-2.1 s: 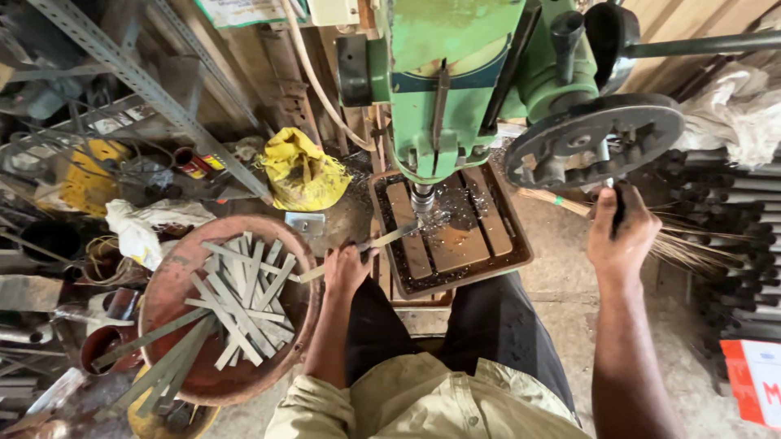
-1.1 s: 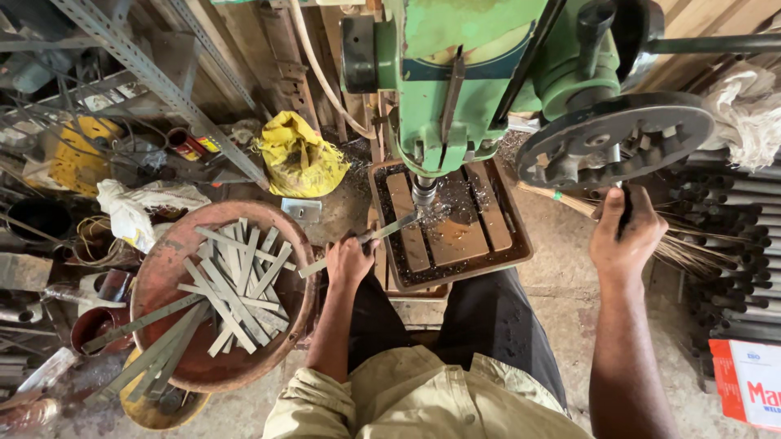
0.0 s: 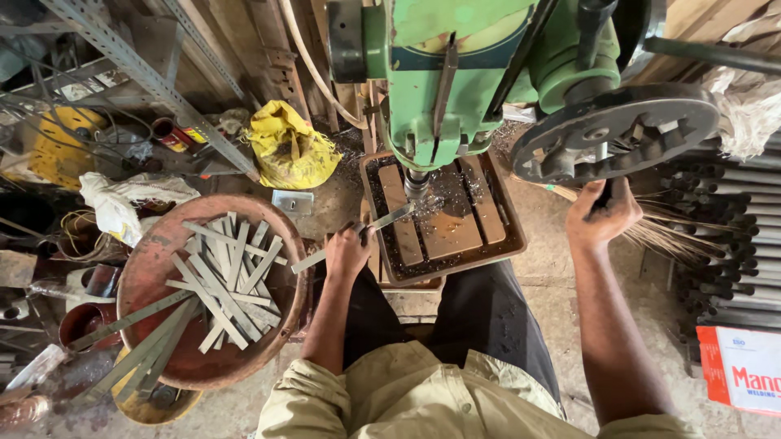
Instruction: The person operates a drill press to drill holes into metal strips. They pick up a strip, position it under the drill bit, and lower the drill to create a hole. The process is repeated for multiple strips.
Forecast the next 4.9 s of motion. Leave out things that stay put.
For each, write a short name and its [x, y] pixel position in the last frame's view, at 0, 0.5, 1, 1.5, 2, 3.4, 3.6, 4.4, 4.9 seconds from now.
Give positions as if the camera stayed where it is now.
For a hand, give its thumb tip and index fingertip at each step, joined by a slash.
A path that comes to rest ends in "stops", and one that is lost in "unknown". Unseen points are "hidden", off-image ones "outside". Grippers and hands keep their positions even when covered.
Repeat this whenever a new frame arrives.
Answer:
flat grey metal strip: [353, 237] [354, 238] [352, 235] [351, 234] [351, 234] [287, 203] [263, 215] [344, 228] [346, 222]
drill press feed lever with black grip: [603, 189] [600, 191] [599, 189] [597, 189] [597, 186] [637, 190] [637, 188] [624, 186] [626, 176]
left hand: [370, 230]/[360, 232] [376, 227]/[364, 220] [376, 220]/[352, 230] [374, 217]/[354, 232] [372, 220]/[353, 231] [289, 222]/[287, 219] [269, 214]/[248, 207] [353, 219]/[322, 221] [353, 219]/[327, 222]
right hand: [600, 177]/[593, 185] [597, 174]/[593, 176] [593, 172]/[595, 169] [593, 172]/[592, 174] [593, 171]/[591, 171] [634, 185]/[619, 199] [634, 185]/[622, 204] [630, 179]/[623, 165] [611, 169]/[604, 170]

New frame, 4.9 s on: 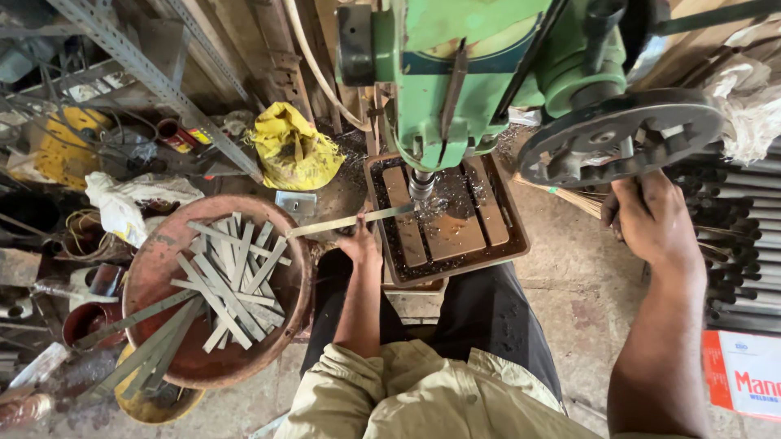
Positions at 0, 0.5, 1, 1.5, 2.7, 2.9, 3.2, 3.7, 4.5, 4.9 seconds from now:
drill press feed lever with black grip: [631, 180] [635, 179] [615, 173] [637, 176] [605, 183] [608, 189] [609, 187] [602, 187] stops
left hand: [358, 218]/[331, 220] [364, 215]/[342, 212] [363, 215]/[343, 212] [363, 217]/[344, 214] [378, 202]/[363, 201] [380, 207]/[367, 205] [381, 211]/[370, 205] [381, 213]/[367, 206] [377, 213]/[372, 211] [374, 213]/[368, 207]
right hand: [617, 173]/[609, 174] [622, 181]/[615, 200] [604, 165]/[594, 173] [627, 182]/[622, 196] [594, 164]/[596, 161] [598, 169]/[597, 157] [596, 178]/[596, 156] [596, 180]/[595, 156] [593, 168]/[594, 163] [587, 163]/[591, 163]

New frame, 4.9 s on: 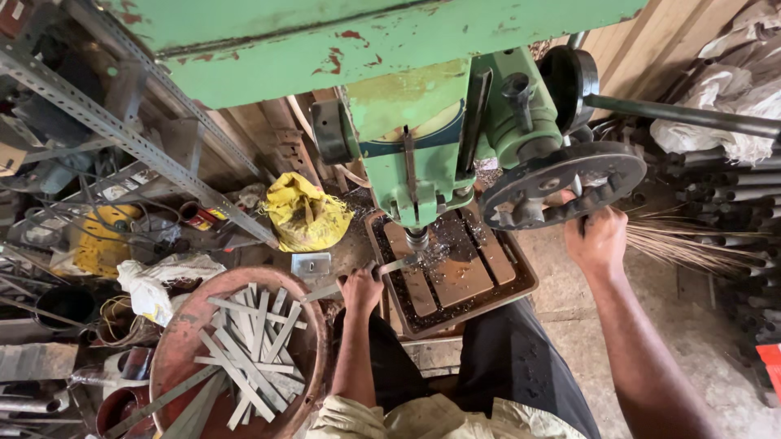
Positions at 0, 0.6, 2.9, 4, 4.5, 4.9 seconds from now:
flat grey metal strip: hidden hidden hidden [355, 297] [377, 327] [360, 298]
left hand: [381, 267]/[375, 262] [387, 267]/[378, 266] [241, 390]/[231, 395] [360, 294]/[353, 293] [386, 324]/[378, 324] [364, 302]/[361, 302]
right hand: [567, 198]/[572, 197] [586, 206]/[582, 203] unknown

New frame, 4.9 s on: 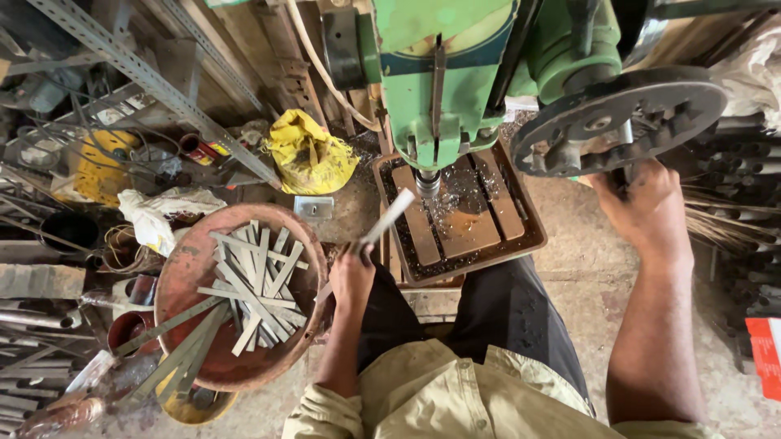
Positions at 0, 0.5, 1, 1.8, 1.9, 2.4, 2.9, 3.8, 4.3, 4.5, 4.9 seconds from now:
drill press feed lever with black grip: [630, 169] [625, 169] [627, 173] [640, 175] [640, 174] [629, 177] [654, 174] [620, 177] [611, 180] stops
left hand: [369, 250]/[366, 250] [382, 241]/[372, 245] [379, 243]/[371, 250] [384, 244]/[375, 245] [383, 244]/[374, 245] [385, 242]/[374, 249] [381, 242]/[373, 246] [382, 245]/[371, 246] [395, 235]/[386, 236] stops
right hand: [594, 174]/[616, 165] [589, 176]/[613, 163] [590, 176]/[609, 168] [617, 169]/[626, 185] [616, 167]/[626, 186] [617, 171]/[620, 176] [632, 171]/[638, 191] [602, 157]/[610, 158] [598, 158]/[608, 151] stops

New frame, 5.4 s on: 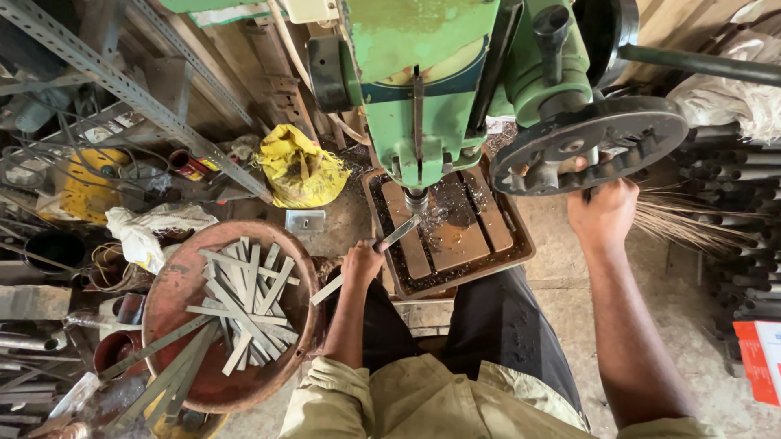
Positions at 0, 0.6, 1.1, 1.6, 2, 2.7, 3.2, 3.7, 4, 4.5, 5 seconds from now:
flat grey metal strip: [365, 260] [364, 260] [364, 261] [362, 259] [366, 257] [363, 256] [344, 232] [339, 250] [313, 245] [356, 243] [356, 243]
drill press feed lever with black grip: [588, 189] [587, 189] [598, 189] [589, 189] [596, 185] [583, 180] [624, 185] [619, 184] [615, 183] stops
left hand: [386, 241]/[375, 244] [384, 242]/[370, 247] [384, 242]/[367, 250] [380, 245]/[366, 252] [383, 243]/[368, 248] [383, 243]/[371, 249] [347, 236]/[342, 234] [331, 246]/[330, 247] [327, 244]/[306, 247] [369, 239]/[357, 237] [365, 239]/[358, 235]
right hand: [578, 161]/[586, 161] [576, 161]/[586, 154] [585, 162]/[591, 157] [581, 161]/[579, 160] [586, 159]/[582, 166] [578, 160]/[583, 159] [594, 185]/[609, 185] [588, 183]/[603, 179] [584, 185]/[605, 175] [580, 188]/[601, 181] [581, 190]/[598, 176]

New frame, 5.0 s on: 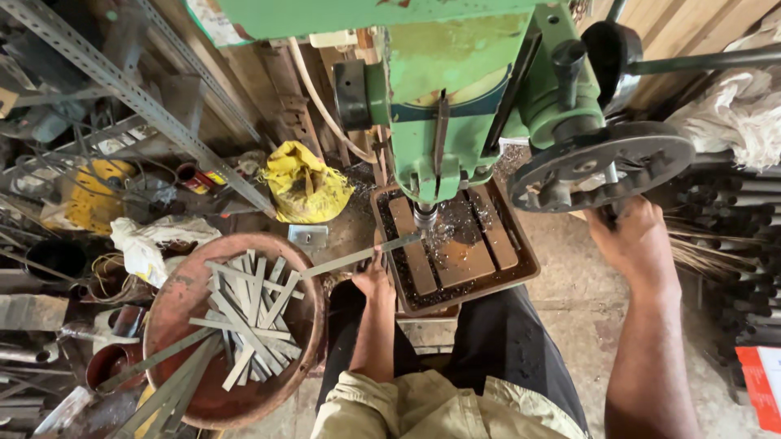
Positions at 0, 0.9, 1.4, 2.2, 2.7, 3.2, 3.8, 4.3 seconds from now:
drill press feed lever with black grip: [616, 205] [626, 209] [608, 205] [606, 211] [604, 212] [599, 209] stops
left hand: [369, 252]/[362, 248] [378, 247]/[364, 245] [378, 248]/[369, 246] [377, 241]/[368, 238] [384, 240]/[377, 247] [387, 241]/[380, 241] [387, 239]/[368, 250] [387, 237]/[366, 248]
right hand: [586, 207]/[602, 194] [609, 204]/[614, 199] [595, 193]/[600, 196] [590, 188]/[599, 195] [593, 187]/[598, 189] [588, 184]/[593, 187] stops

